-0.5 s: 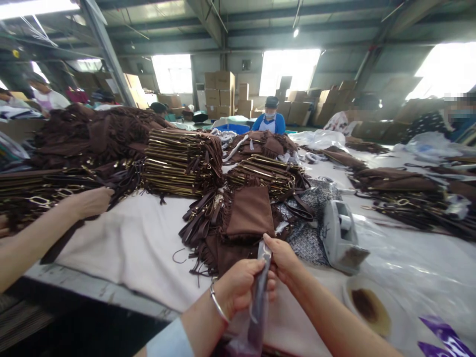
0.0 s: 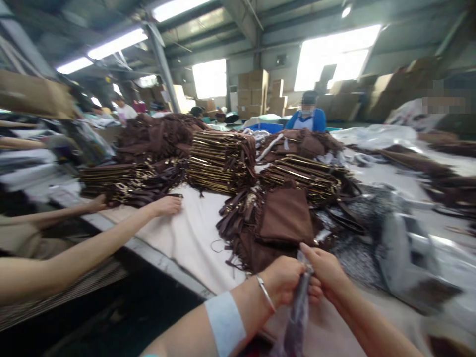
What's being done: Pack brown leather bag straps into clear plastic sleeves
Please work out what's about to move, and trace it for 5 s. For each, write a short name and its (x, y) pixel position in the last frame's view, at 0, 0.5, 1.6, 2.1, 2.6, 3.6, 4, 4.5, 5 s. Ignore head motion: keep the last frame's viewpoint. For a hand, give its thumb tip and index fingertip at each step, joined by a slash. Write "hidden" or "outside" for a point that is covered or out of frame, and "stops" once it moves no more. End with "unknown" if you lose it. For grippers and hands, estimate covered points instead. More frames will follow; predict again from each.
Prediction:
brown leather strap with metal clasp: (300, 299) (310, 294) (306, 281) (309, 286) (296, 316) (309, 269) (311, 269) (306, 281) hidden
clear plastic sleeve: (298, 307) (309, 291) (308, 272) (312, 282) (295, 323) (315, 262) (316, 263) (311, 270) (311, 270)
piece of clear tape: hidden hidden hidden hidden hidden (435, 251) (435, 285) (337, 286) (310, 275)
left hand: (314, 267)/(319, 278) (317, 280)/(321, 300) (318, 273)/(324, 280) (321, 281)/(316, 296) (326, 275)/(321, 286) (320, 271)/(314, 285) (318, 272)/(314, 285) (312, 281)/(313, 298) (310, 288)/(315, 298)

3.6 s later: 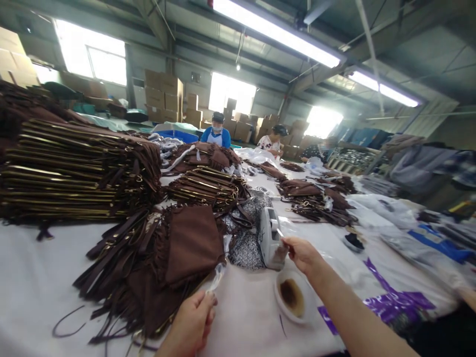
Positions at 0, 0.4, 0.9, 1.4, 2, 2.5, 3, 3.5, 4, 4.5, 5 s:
brown leather strap with metal clasp: (210, 291) (213, 289) (206, 308) hidden hidden (205, 330) outside outside outside outside (214, 319)
clear plastic sleeve: (216, 280) (217, 279) (212, 291) (212, 291) (212, 291) (212, 301) outside outside outside outside (217, 297)
piece of clear tape: (280, 234) (281, 257) (231, 297) (210, 298) (211, 300) (216, 311) (212, 321) (215, 315) hidden hidden hidden
left hand: (218, 288)/(216, 306) (217, 289)/(216, 305) (212, 305)/(213, 324) (211, 313)/(217, 321) (208, 310)/(214, 316) (212, 307)/(213, 325) (208, 322)/(213, 323) (215, 314)/(218, 329) (218, 300)/(217, 316) (209, 311)/(208, 331) (214, 312)/(217, 327)
right hand: (281, 238)/(282, 241) (283, 255)/(285, 263) (234, 299)/(242, 315) (214, 302)/(218, 309) (218, 304)/(220, 310) (224, 317)/(219, 308) (216, 322)/(213, 322) (217, 307)/(218, 328) (222, 303)/(219, 315) (209, 321)/(216, 330) (213, 325)/(211, 329)

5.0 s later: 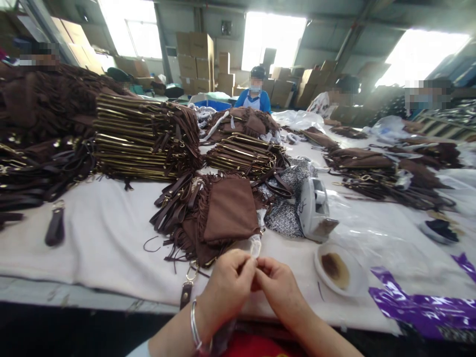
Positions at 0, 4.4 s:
left hand: (252, 260)/(255, 272) (237, 232)/(239, 233)
right hand: (250, 270)/(249, 272) (259, 190)/(261, 191)

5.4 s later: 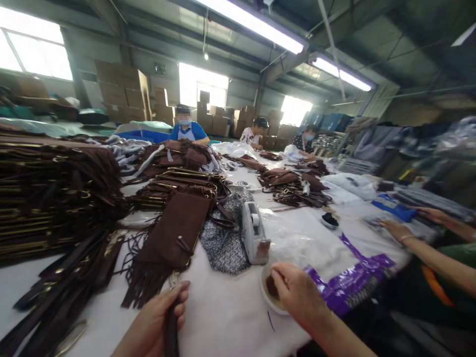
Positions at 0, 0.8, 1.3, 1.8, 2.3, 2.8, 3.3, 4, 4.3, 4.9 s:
brown leather strap with metal clasp: (172, 327) (167, 317) (173, 298) (169, 335) (167, 334) (166, 339) (159, 349) (158, 356) (166, 344) (162, 355)
clear plastic sleeve: hidden hidden hidden hidden hidden (234, 206) (223, 278) (201, 286) (220, 290) (189, 285)
left hand: (184, 290)/(186, 285) (180, 286)/(183, 288) (185, 286)/(187, 292) (184, 289)/(186, 290) (183, 291)/(186, 290) (183, 293)/(185, 291) (180, 291)/(183, 291) (177, 293)/(169, 297) (179, 286)/(171, 292) (178, 291)/(172, 296)
right hand: (273, 273)/(270, 279) (228, 235)/(225, 233) (218, 221)/(223, 222) unknown

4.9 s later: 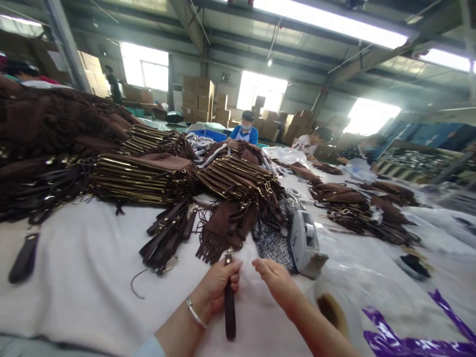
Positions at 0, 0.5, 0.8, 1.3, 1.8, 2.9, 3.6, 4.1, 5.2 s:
brown leather strap with metal clasp: (229, 300) (229, 277) (238, 269) (243, 276) (245, 286) (245, 295) (253, 295) (249, 296) (223, 298)
clear plastic sleeve: (251, 260) (271, 304) (260, 308) (256, 299) (256, 318) (245, 298) (248, 290) (243, 286) (224, 294)
left hand: (243, 261)/(235, 263) (234, 278)/(238, 276) (246, 272)/(245, 270) (251, 289)/(254, 283) (236, 251)/(240, 254) (239, 248)/(239, 249) (238, 252)/(237, 256) (229, 255)/(234, 257) (228, 276)/(222, 277)
right hand: (256, 261)/(264, 280) (272, 305)/(287, 323) (258, 309)/(272, 328) (254, 297)/(250, 304) (252, 303)/(251, 316) (242, 279)/(241, 291) (239, 260)/(241, 271) (237, 259)/(238, 257) (235, 244)/(236, 238)

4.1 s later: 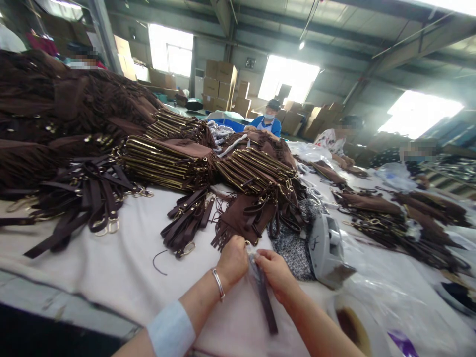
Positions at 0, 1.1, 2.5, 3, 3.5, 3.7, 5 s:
brown leather strap with metal clasp: (264, 295) (237, 290) (233, 307) (234, 311) (234, 306) (230, 304) (238, 265)
clear plastic sleeve: (259, 283) (238, 286) (230, 328) (232, 328) (231, 320) (227, 318) (244, 250)
left hand: (246, 250)/(251, 252) (243, 270)/(237, 269) (256, 261)/(254, 269) (246, 257)/(250, 273) (252, 262)/(252, 269) (247, 264)/(247, 270) (249, 257)/(247, 270)
right hand: (254, 255)/(254, 253) (251, 238)/(252, 232) (246, 247)/(248, 254) (246, 237)/(245, 240) (251, 240)/(250, 242) (266, 240)/(266, 237) (328, 242)/(322, 239)

